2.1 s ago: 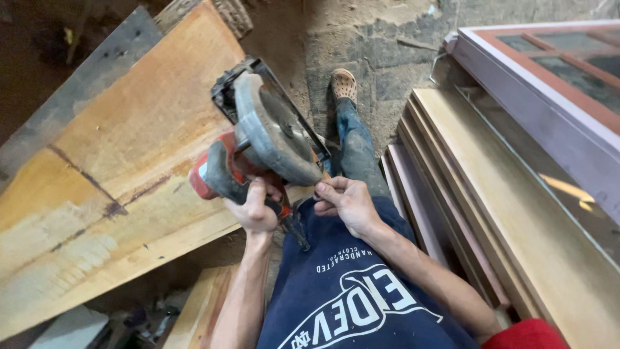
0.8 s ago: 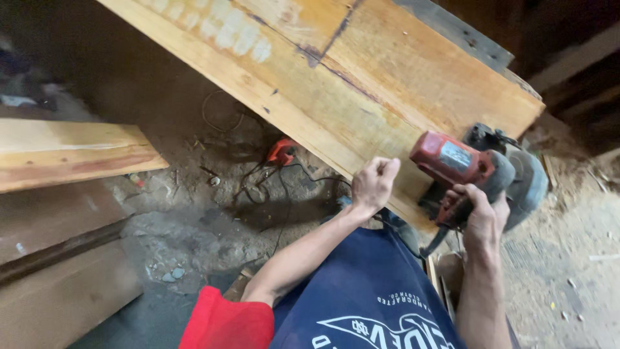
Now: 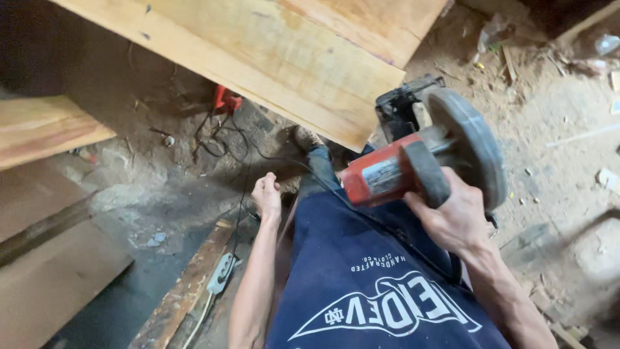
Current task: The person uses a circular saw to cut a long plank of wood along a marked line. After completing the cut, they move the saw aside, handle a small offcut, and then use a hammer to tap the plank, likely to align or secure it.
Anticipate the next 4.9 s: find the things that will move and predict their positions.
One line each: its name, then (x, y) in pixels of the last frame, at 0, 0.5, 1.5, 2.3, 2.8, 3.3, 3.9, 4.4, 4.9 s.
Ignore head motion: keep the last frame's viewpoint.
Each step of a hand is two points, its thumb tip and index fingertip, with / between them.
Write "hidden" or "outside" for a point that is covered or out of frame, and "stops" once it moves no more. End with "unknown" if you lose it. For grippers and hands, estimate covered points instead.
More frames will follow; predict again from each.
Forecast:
red and grey circular saw: (426, 155) (398, 177) (388, 190) (387, 189) (386, 184) (383, 182) (376, 176) (365, 173) (353, 167)
left hand: (270, 174)/(276, 181) (286, 162)/(287, 166) (347, 165)/(328, 147) (335, 159)/(330, 148) (335, 157)/(328, 148) (331, 156)/(324, 145) (323, 154)/(317, 142) (311, 151)/(307, 139) (302, 145)/(296, 133)
right hand: (409, 197)/(424, 172) (380, 230)/(382, 200) (387, 243)/(379, 212) (394, 232)/(387, 208) (397, 230)/(386, 205) (395, 227)/(381, 200) (391, 223)/(375, 199) (380, 216)/(364, 193) (364, 209)/(348, 187)

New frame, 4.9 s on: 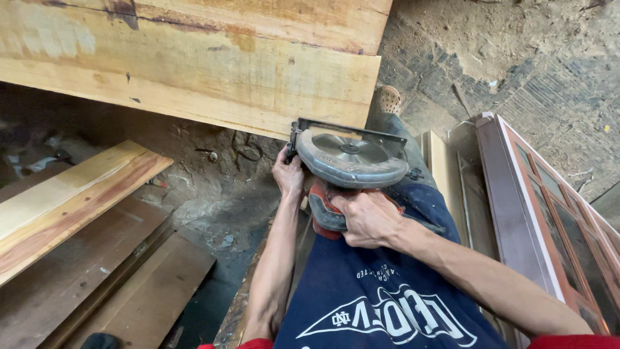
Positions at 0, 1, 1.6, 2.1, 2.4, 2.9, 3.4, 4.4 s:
red and grey circular saw: (349, 173) (316, 164) (295, 159) (281, 155) (272, 152) (260, 149) (245, 147) (217, 142)
left hand: (300, 155)/(293, 144) (273, 147)/(267, 136) (258, 143)/(253, 131) (246, 139)/(242, 128) (240, 138)/(235, 127) (228, 133)/(223, 124) (217, 134)/(212, 124) (192, 127)/(187, 116)
right hand: (353, 227)/(335, 205) (310, 217)/(295, 195) (288, 210)/(273, 186) (268, 206)/(254, 183) (256, 205)/(245, 182) (241, 195)/(233, 178) (220, 195)/(214, 176) (190, 186)/(183, 165)

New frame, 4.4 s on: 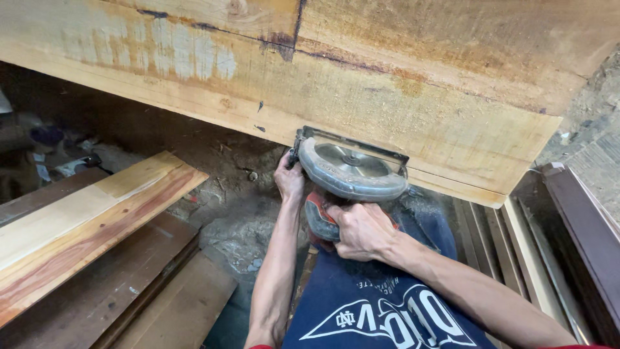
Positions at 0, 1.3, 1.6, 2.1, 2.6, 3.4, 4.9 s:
red and grey circular saw: (347, 183) (303, 169) (293, 165) (279, 161) (263, 159) (244, 147) (212, 140)
left hand: (301, 161)/(296, 149) (262, 148)/(257, 138) (254, 146)/(250, 136) (243, 143)/(239, 133) (231, 136)/(226, 128) (213, 134)/(212, 122) (186, 123)/(183, 116)
right hand: (347, 238)/(332, 210) (281, 222)/(281, 200) (264, 218)/(266, 196) (248, 218)/(251, 194) (242, 199)/(235, 182) (214, 195)/(208, 173) (173, 176)/(171, 162)

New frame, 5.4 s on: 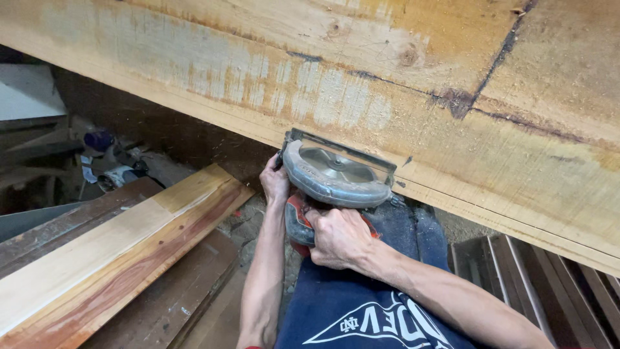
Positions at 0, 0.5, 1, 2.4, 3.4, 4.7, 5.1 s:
red and grey circular saw: (331, 189) (315, 182) (299, 175) (265, 162) (237, 154) (210, 142) (199, 135)
left hand: (288, 162)/(283, 151) (274, 156)/(271, 146) (262, 151)/(258, 141) (233, 140)/(230, 132) (211, 133)/(209, 125) (187, 125)/(185, 114) (178, 119)/(176, 110)
right hand: (323, 242)/(315, 224) (292, 233)/(294, 214) (262, 225)/(273, 205) (235, 206)/(233, 191) (202, 190)/(200, 174) (161, 179)/(160, 153) (153, 173)/(154, 158)

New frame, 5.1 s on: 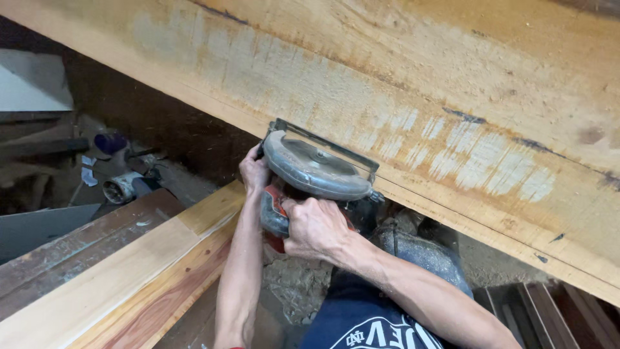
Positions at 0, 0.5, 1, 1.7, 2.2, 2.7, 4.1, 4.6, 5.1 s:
red and grey circular saw: (312, 180) (305, 179) (308, 177) (312, 179) (307, 178) (297, 180) (262, 157) (251, 151) (241, 147)
left hand: (269, 153)/(266, 142) (274, 154)/(270, 141) (273, 149)/(272, 137) (270, 152)/(269, 140) (268, 150)/(266, 141) (258, 148)/(255, 139) (229, 133)/(227, 123) (220, 130)/(218, 119) (211, 126)/(210, 115)
right hand: (295, 234)/(288, 214) (284, 234)/(281, 212) (285, 233)/(280, 207) (295, 234)/(286, 212) (290, 230)/(284, 200) (283, 227)/(274, 199) (206, 200)/(225, 180) (200, 193)/(216, 175) (206, 186)/(205, 167)

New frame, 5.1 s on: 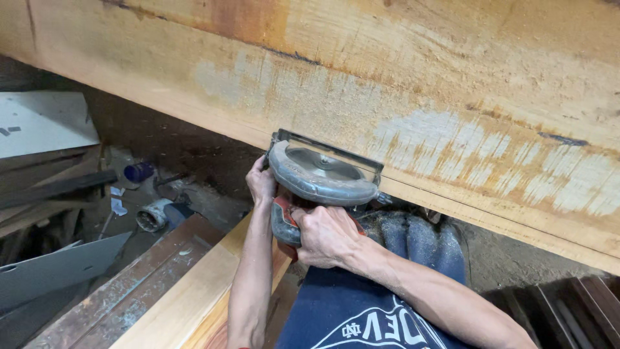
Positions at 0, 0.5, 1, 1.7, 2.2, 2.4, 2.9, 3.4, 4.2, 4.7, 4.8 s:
red and grey circular saw: (318, 187) (307, 183) (294, 177) (276, 170) (264, 167) (260, 165) (252, 161) (243, 159) (231, 155) (220, 148) (217, 147)
left hand: (274, 164)/(270, 152) (265, 158)/(261, 149) (253, 154)/(250, 146) (239, 148)/(236, 140) (228, 145)/(227, 136) (226, 143)/(223, 133) (219, 142)/(217, 132) (212, 139)/(210, 130) (201, 136)/(198, 127) (193, 134)/(192, 121) (191, 133)/(190, 119)
right hand: (311, 242)/(302, 220) (291, 235)/(288, 214) (273, 226)/(271, 207) (249, 219)/(246, 198) (233, 213)/(231, 190) (230, 212)/(231, 192) (214, 207)/(217, 187) (197, 202)/(209, 185) (194, 198)/(195, 180) (182, 193)/(181, 173) (178, 193)/(175, 171)

